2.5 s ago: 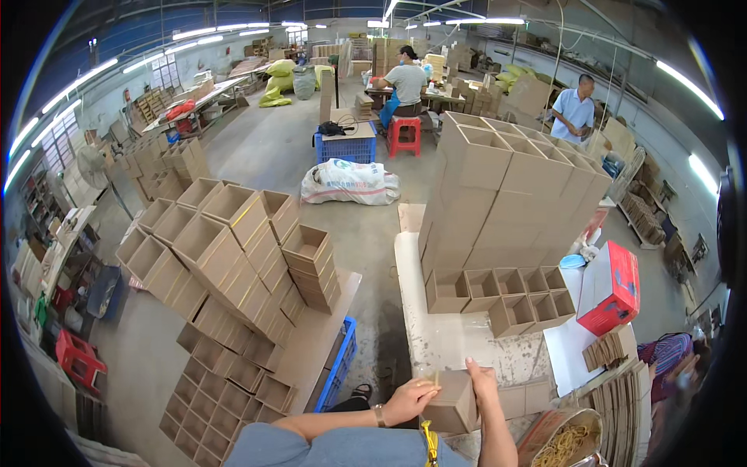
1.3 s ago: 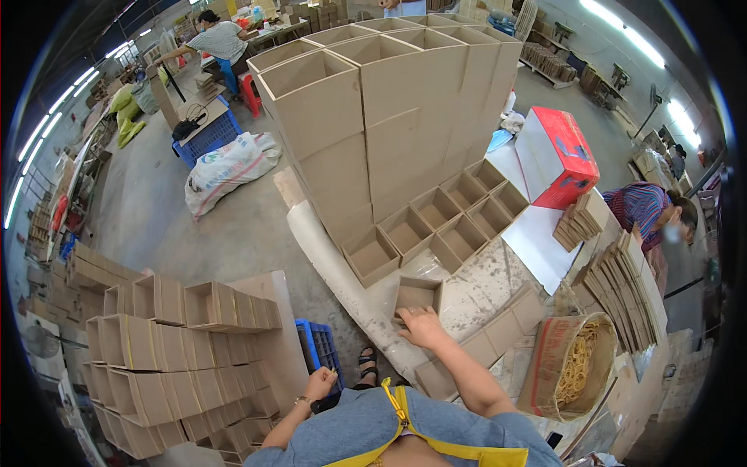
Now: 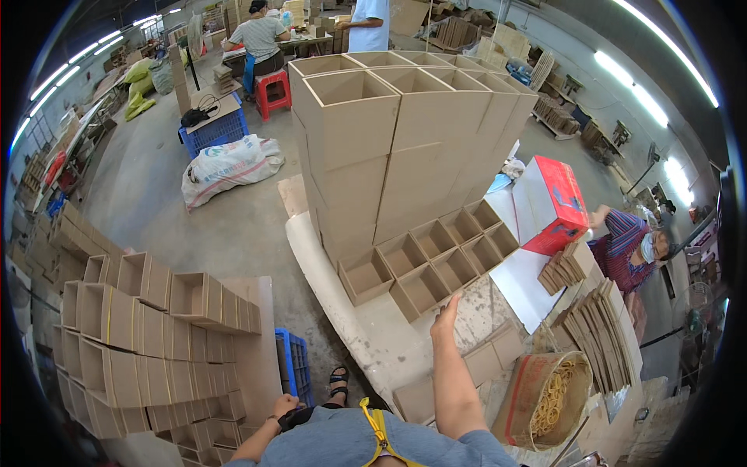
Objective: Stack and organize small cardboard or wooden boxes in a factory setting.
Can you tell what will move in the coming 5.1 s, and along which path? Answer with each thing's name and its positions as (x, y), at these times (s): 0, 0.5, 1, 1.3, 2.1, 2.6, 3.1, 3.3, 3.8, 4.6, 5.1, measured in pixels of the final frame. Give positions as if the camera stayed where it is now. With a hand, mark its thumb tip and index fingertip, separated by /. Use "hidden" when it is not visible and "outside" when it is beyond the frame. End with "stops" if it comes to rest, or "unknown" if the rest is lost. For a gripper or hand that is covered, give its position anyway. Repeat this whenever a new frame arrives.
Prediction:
small open cardboard box: (194, 297) (194, 297) (194, 297) (194, 297) (271, 321) (387, 396) (390, 412) (394, 424) (421, 405) (444, 346) (387, 322)
yellow rubber band: hidden (476, 372) (499, 408) hidden hidden hidden hidden hidden hidden hidden hidden
yellow rubber band: hidden hidden hidden hidden hidden (397, 398) (403, 412) (408, 428) (400, 413) (324, 420) (295, 419)
left hand: (298, 398)/(295, 402) (464, 389)/(483, 384) (486, 420)/(492, 419) (284, 328)/(281, 316) (263, 335)/(258, 331) (363, 397)/(366, 393) (366, 396)/(363, 392) (353, 380)/(349, 378) (409, 425)/(413, 416) (364, 424)/(356, 428) (299, 419)/(298, 424)
right hand: (454, 295)/(452, 297) (411, 398)/(404, 401) (421, 414)/(415, 418) (396, 404)/(391, 408) (377, 347)/(375, 350) (382, 365)/(369, 382) (380, 395)/(370, 389) (387, 405)/(379, 402) (431, 377)/(430, 383) (478, 334)/(466, 331) (373, 337)/(370, 326)

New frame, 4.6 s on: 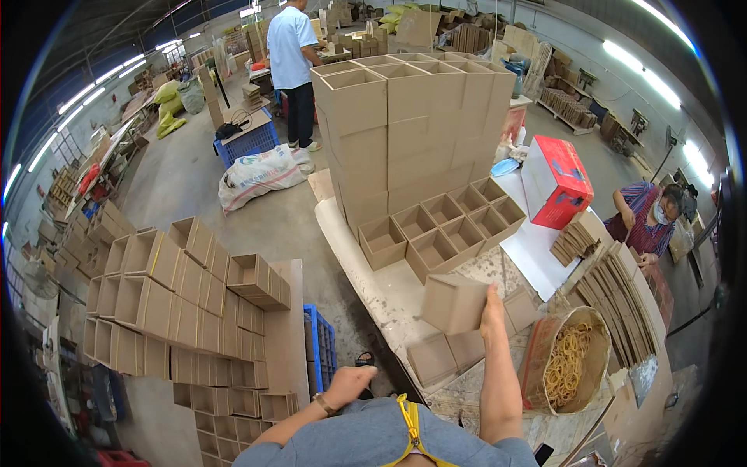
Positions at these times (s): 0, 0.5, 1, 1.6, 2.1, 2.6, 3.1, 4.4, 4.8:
small open cardboard box: (454, 304) (400, 281) (403, 267) stops
small open cardboard box: (249, 274) (249, 274) (249, 274) (249, 274) (249, 274) (249, 274) (249, 274) (381, 348) (400, 373)
yellow rubber band: (340, 383) (314, 389) (308, 388) (330, 355) (520, 336) hidden hidden hidden hidden
yellow rubber band: hidden hidden hidden hidden hidden hidden hidden (380, 344) (402, 367)
left hand: (374, 372)/(367, 380) (318, 389)/(317, 396) (314, 388)/(310, 391) (336, 356)/(329, 358) (514, 352)/(516, 347) (566, 373)/(577, 365) (425, 344)/(433, 338) (349, 335)/(361, 330) (378, 360)/(384, 355)
right hand: (483, 287)/(474, 289) (387, 294)/(384, 284) (379, 270)/(383, 262) (435, 274)/(435, 279) (437, 290)/(428, 292) (412, 366)/(404, 365) (389, 357)/(384, 358) (374, 308)/(375, 309) (409, 339)/(396, 343)

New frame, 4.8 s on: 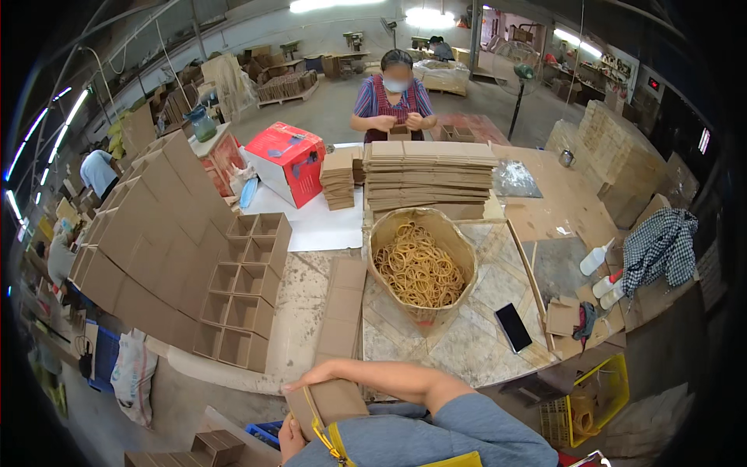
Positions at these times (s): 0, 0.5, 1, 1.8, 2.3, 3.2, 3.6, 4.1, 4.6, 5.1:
small open cardboard box: (327, 405) (333, 413) (336, 405) (299, 432) (294, 336) (301, 277) (299, 287) (302, 272) (305, 229) (299, 228)
yellow rubber band: (313, 405) (323, 414) (337, 397) (289, 458) (289, 438) (291, 397) (409, 271) hidden hidden hidden
left hand: (292, 419)/(296, 411) (310, 430)/(307, 428) (302, 430)/(303, 430) (299, 456)/(297, 454) (332, 448)/(330, 448) (298, 403)/(293, 393) (409, 294)/(417, 273) (313, 369)/(314, 363) (341, 439)/(343, 437) (337, 430)/(338, 428)
right hand: (283, 389)/(292, 395) (291, 406)/(303, 413) (301, 395)/(305, 395) (275, 429)/(283, 424) (276, 319)/(294, 319) (305, 300)/(297, 292) (308, 305)/(305, 304) (309, 291)/(304, 289) (306, 240)/(300, 236) (302, 244)/(292, 235)

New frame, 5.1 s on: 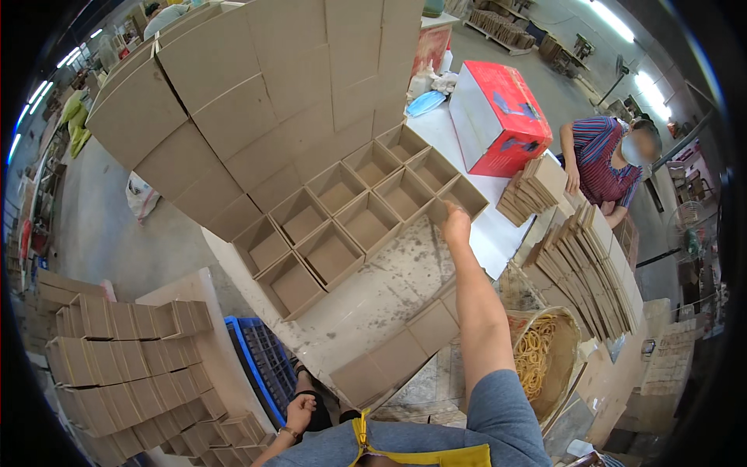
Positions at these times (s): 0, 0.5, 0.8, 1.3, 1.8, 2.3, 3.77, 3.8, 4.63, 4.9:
small open cardboard box: (184, 319) (184, 319) (184, 319) (184, 319) (184, 319) (184, 319) (179, 317) (179, 316) (310, 411) (324, 415)
cardboard tub of rubber bands: (540, 364) (540, 364) (540, 364) (527, 367) (544, 382) (557, 370) (522, 339) stops
stack of flat creased cardboard strips: (406, 348) (411, 341) (414, 339) (422, 352) (451, 362) (467, 368) (453, 372) stops
left hand: (311, 400)/(313, 399) (371, 352)/(363, 344) (388, 355)/(376, 348) (400, 373)/(397, 351) (428, 388)/(428, 376) (438, 395)/(439, 371) (198, 326)/(193, 324) (196, 324)/(192, 323) (281, 411)/(291, 412) (296, 410)/(297, 406)
right hand: (448, 220)/(447, 202) (427, 359)/(435, 352) (419, 360)/(422, 355) (499, 399)/(508, 388) (552, 409)/(564, 399) (557, 392)/(565, 378) (351, 409)/(352, 396) (349, 407)/(350, 395) (292, 375)/(302, 383) (301, 384)/(313, 388)

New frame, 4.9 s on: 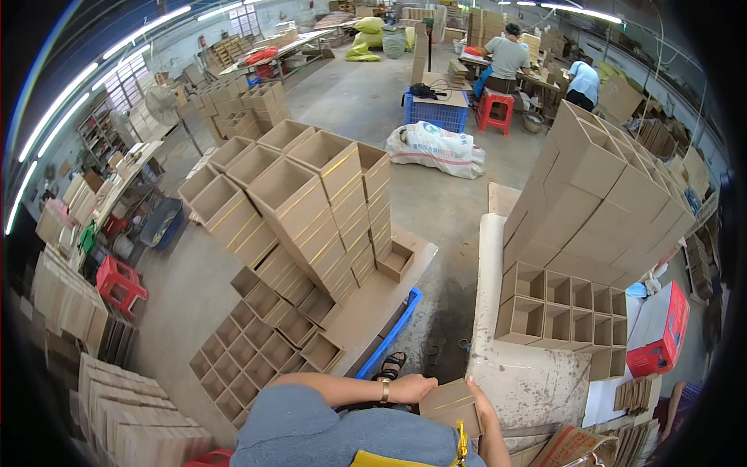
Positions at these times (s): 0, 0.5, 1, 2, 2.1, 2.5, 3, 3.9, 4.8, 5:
small open cardboard box: (451, 406) (452, 411) (457, 401) (476, 411) (492, 396) (555, 385) (590, 379) (596, 360) stops
yellow rubber band: (454, 404) (478, 417) (445, 390) (437, 394) (435, 394) (428, 394) hidden hidden hidden hidden
left hand: (430, 387)/(430, 386) (420, 372)/(418, 371) (444, 398)/(449, 395) (438, 400)/(435, 399) (438, 401)/(434, 400) (427, 393)/(422, 394) (398, 371)/(398, 365) (378, 384)/(375, 386) (395, 280)/(395, 275) (398, 281)/(395, 277)
right hand: (472, 374)/(457, 385) (474, 381)/(461, 388) (471, 371)/(466, 380) (492, 374)/(483, 382) (513, 371)/(501, 381) (579, 378)/(565, 388) (572, 376)/(577, 370) (578, 359)/(584, 353) (450, 392)/(449, 386) (453, 384)/(452, 379)

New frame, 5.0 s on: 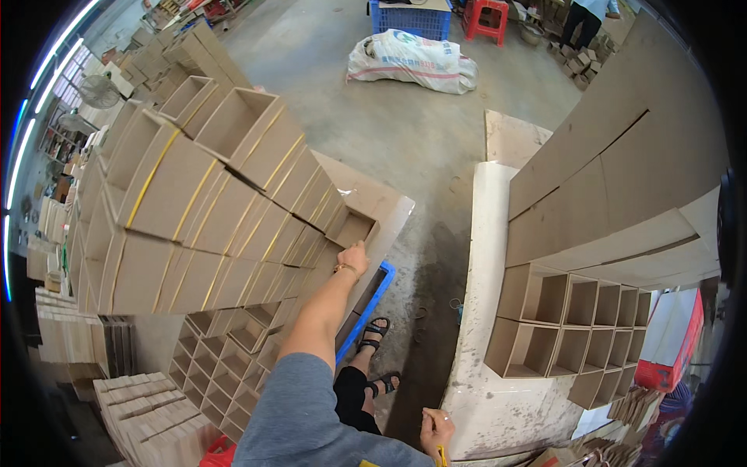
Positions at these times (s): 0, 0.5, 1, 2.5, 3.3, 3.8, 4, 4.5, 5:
small open cardboard box: (351, 229) (385, 327) (401, 454) (449, 465) (567, 411) (578, 394) (579, 391) (585, 401) (579, 405)
yellow rubber band: hidden hidden (422, 460) (429, 463) (373, 409) (364, 409) (364, 415) hidden hidden
left hand: (365, 255)/(360, 249) (368, 331)/(360, 328) (371, 434)/(377, 432) outside/(428, 466) (369, 410)/(364, 409) (363, 409)/(357, 410) (363, 414)/(358, 415) outside/(506, 466) outside
right hand: (427, 415)/(425, 411) (439, 400)/(440, 394) (407, 425)/(392, 419) (481, 440)/(473, 438) (540, 416)/(542, 420) (550, 400)/(555, 401) (550, 396)/(556, 396) (555, 403)/(571, 398) (461, 441)/(465, 436)

